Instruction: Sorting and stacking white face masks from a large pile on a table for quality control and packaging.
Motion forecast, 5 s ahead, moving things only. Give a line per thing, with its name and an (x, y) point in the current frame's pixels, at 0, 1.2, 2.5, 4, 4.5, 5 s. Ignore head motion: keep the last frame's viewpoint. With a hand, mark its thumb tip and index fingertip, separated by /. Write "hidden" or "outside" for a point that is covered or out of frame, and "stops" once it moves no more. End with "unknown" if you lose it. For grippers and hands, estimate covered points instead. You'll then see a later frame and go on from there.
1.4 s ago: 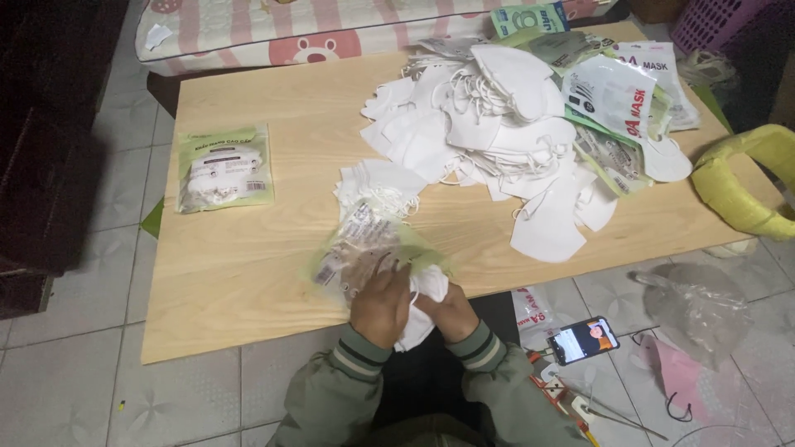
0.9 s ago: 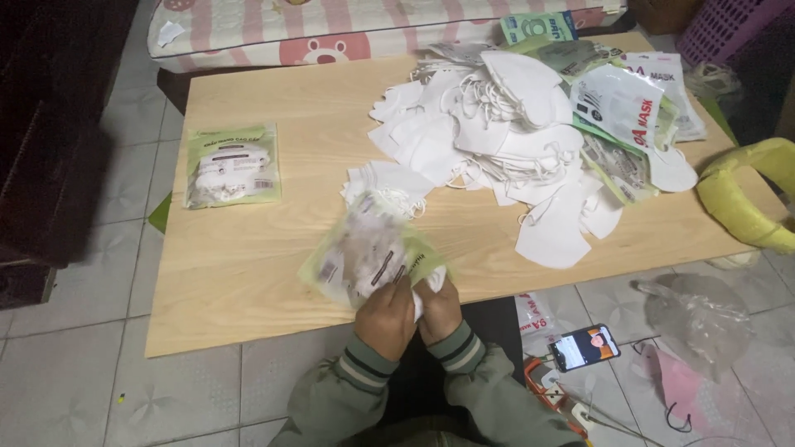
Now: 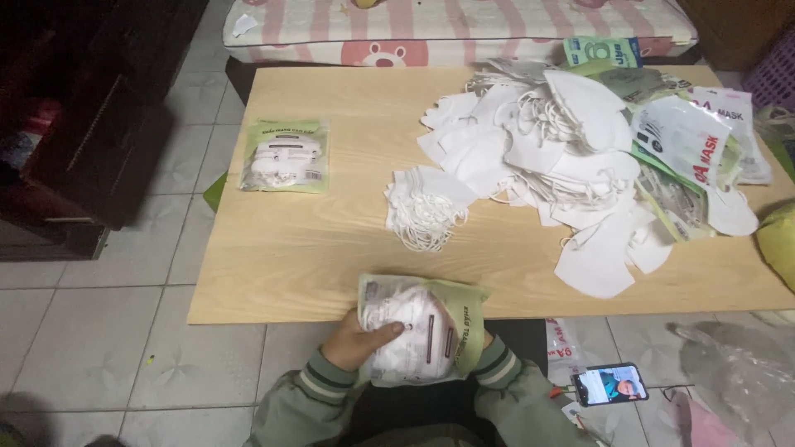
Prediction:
green and clear mask pouch: (422, 329) (359, 153) stops
thick stack of white masks: (426, 205) (448, 205) (540, 227) (560, 231) stops
left hand: (398, 333)/(402, 310) (448, 207)/(425, 182) (455, 209)/(459, 193) (426, 220)/(437, 215) (424, 218)/(433, 213) (424, 213)/(439, 213)
right hand: (457, 279)/(435, 290) (457, 278)/(450, 279) (502, 223)/(495, 222) (450, 252)/(452, 242) (509, 242)/(508, 233) (495, 248)/(495, 241)

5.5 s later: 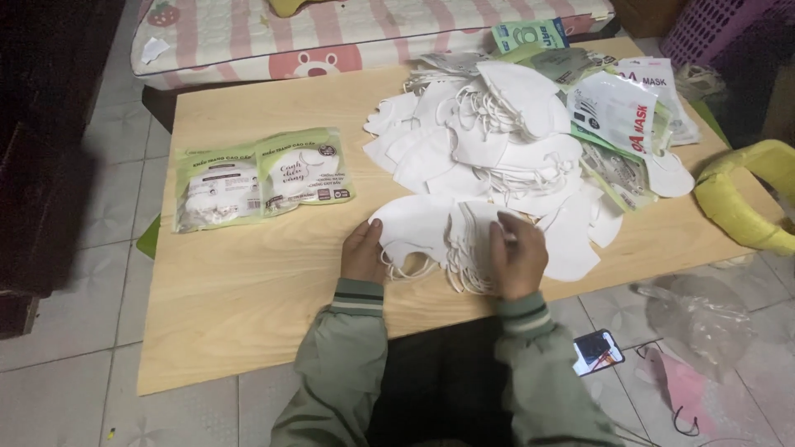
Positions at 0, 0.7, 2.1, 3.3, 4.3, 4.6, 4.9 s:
small stack of white masks: (411, 231) (417, 239) (423, 236) (420, 244) (416, 239) (419, 247) (418, 252)
left hand: (375, 225)/(379, 217) (387, 232)/(393, 225) (378, 225)/(391, 223) (390, 228)/(391, 219) (392, 227)/(381, 207) (397, 234)/(372, 200) (404, 244)/(397, 222)
right hand: (495, 224)/(500, 215) (437, 266)/(434, 249) (456, 246)/(450, 240) (442, 263)/(437, 254) (451, 253)/(445, 250) (441, 254)/(464, 234) (434, 256)/(440, 244)

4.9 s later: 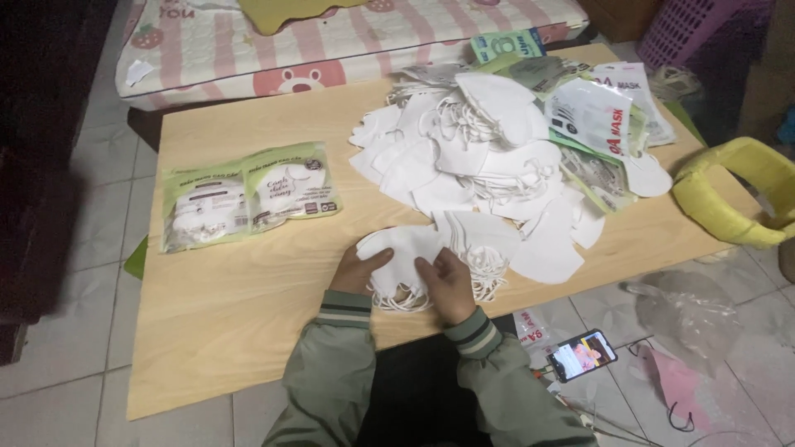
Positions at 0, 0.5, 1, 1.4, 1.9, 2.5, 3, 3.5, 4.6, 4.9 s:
thick stack of white masks: (479, 248) (459, 243) (486, 234) (471, 241) stops
small stack of white masks: (401, 258) (384, 247) (380, 246) (384, 248) (390, 250) (392, 252) (397, 255) stops
left hand: (387, 251)/(380, 229) (371, 242)/(369, 229) (368, 242)/(367, 230) (368, 244)/(365, 232) (375, 244)/(370, 233) (373, 239)/(373, 234) (385, 246)/(375, 228) (389, 248)/(389, 239) (379, 247)/(385, 237) (379, 247)/(383, 237)
right hand: (416, 262)/(423, 249) (421, 278)/(463, 220) (492, 238)/(514, 220) (505, 243)/(516, 231) (492, 236)/(504, 217) (444, 242)/(451, 231) (415, 242)/(435, 228) (475, 242)/(503, 218) (483, 241)/(496, 217) (482, 241)/(491, 224)

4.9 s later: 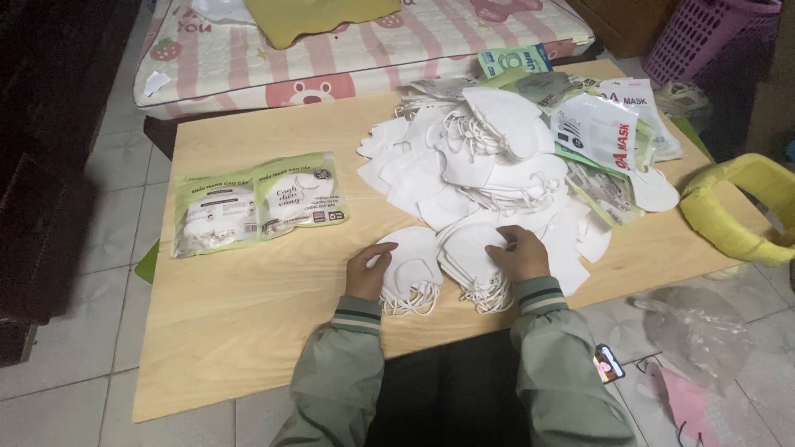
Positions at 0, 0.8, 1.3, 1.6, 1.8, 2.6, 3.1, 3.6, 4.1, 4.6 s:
small stack of white masks: (409, 264) (409, 264) (417, 266) (393, 257) (411, 268) (413, 273) (418, 254) stops
left hand: (389, 255)/(393, 244) (383, 248)/(387, 242) (390, 253)/(393, 247) (363, 248)/(363, 243) (392, 254)/(387, 246) (398, 250)/(404, 247) (397, 234)/(395, 229) (396, 235)/(395, 226) (396, 234)/(400, 226) (398, 236)/(400, 233)
right hand: (491, 250)/(501, 233) (490, 246)/(497, 229) (441, 251)/(449, 239) (432, 280)/(440, 252) (491, 248)/(493, 238) (485, 237)/(489, 231) (467, 232)/(470, 220) (514, 249)/(530, 236) (458, 235)/(462, 227) (460, 225)/(463, 213)

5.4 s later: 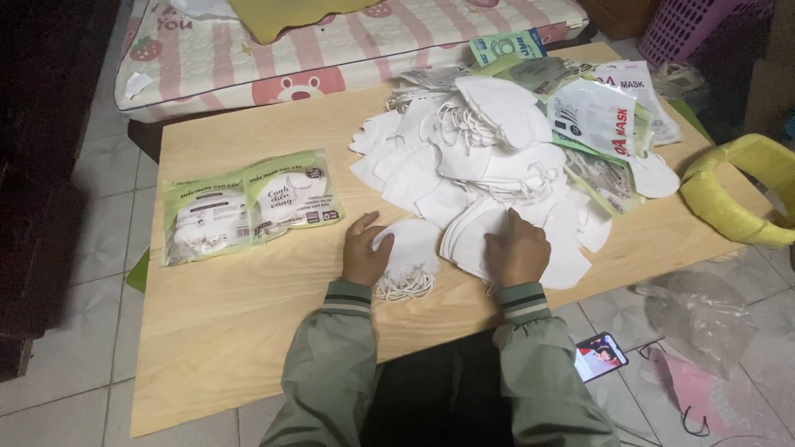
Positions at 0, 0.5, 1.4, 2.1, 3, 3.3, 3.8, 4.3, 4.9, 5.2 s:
left hand: (392, 235)/(390, 230) (390, 233)/(390, 218) (386, 233)/(389, 219) (386, 231)/(392, 217) (394, 232)/(381, 205) (391, 232)/(392, 219) stops
right hand: (490, 238)/(511, 213) (504, 229)/(505, 224) (440, 235)/(449, 228) (491, 242)/(510, 222) (441, 229)/(466, 208) (494, 243)/(511, 221) (504, 232)/(511, 222) (422, 236)/(428, 224) (495, 241)/(519, 218) (503, 239)/(513, 226)

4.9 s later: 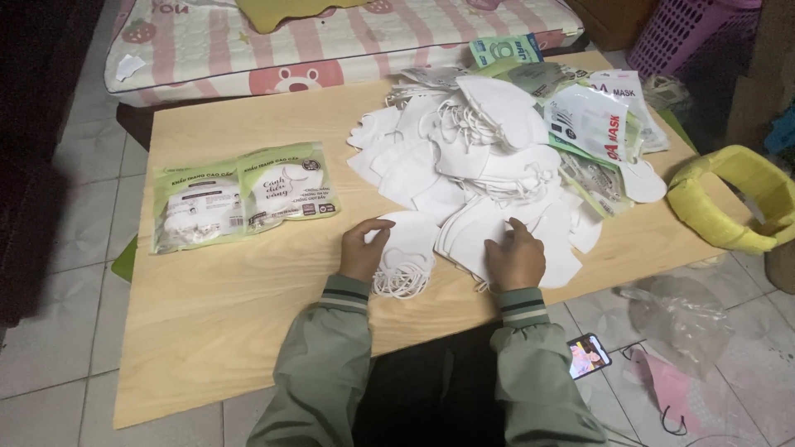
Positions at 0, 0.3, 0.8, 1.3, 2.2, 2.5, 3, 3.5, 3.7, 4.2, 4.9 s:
left hand: (388, 231)/(392, 221) (387, 230)/(391, 219) (373, 217)/(388, 220) (386, 229)/(373, 201) (376, 221)/(390, 223) (388, 232)/(388, 220) stops
right hand: (489, 244)/(513, 222) (497, 242)/(506, 229) (436, 235)/(449, 218) (474, 231)/(479, 220) (449, 235)/(469, 222) (421, 241)/(444, 223) (488, 242)/(507, 224) (491, 244)/(505, 230) (496, 239)/(506, 231) (445, 236)/(457, 228) (471, 259)/(477, 240)

